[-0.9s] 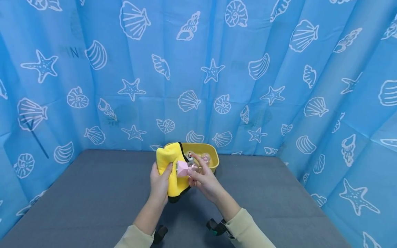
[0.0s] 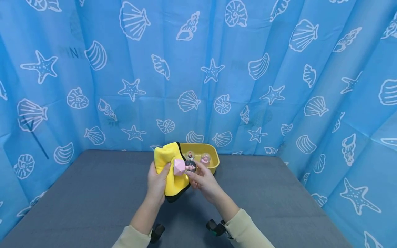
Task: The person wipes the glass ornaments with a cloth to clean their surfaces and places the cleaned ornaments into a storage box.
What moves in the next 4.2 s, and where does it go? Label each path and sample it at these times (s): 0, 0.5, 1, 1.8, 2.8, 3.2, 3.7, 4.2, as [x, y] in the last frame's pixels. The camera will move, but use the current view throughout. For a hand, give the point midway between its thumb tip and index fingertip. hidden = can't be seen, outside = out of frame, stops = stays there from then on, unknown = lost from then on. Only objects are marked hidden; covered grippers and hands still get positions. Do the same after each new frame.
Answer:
yellow cloth with black trim: [171, 170] [172, 165] [168, 171] [149, 182] [147, 186] [153, 187] [159, 194] hidden
glass globe ornament with pink base: [184, 167] [187, 167] [187, 163] [181, 153] [175, 159] stops
left hand: [170, 161] [174, 160] [168, 161] [148, 170] [148, 174] [154, 176] [160, 182] unknown
right hand: [190, 167] [193, 164] [195, 156] [186, 144] [179, 153] [180, 149] [198, 149] unknown

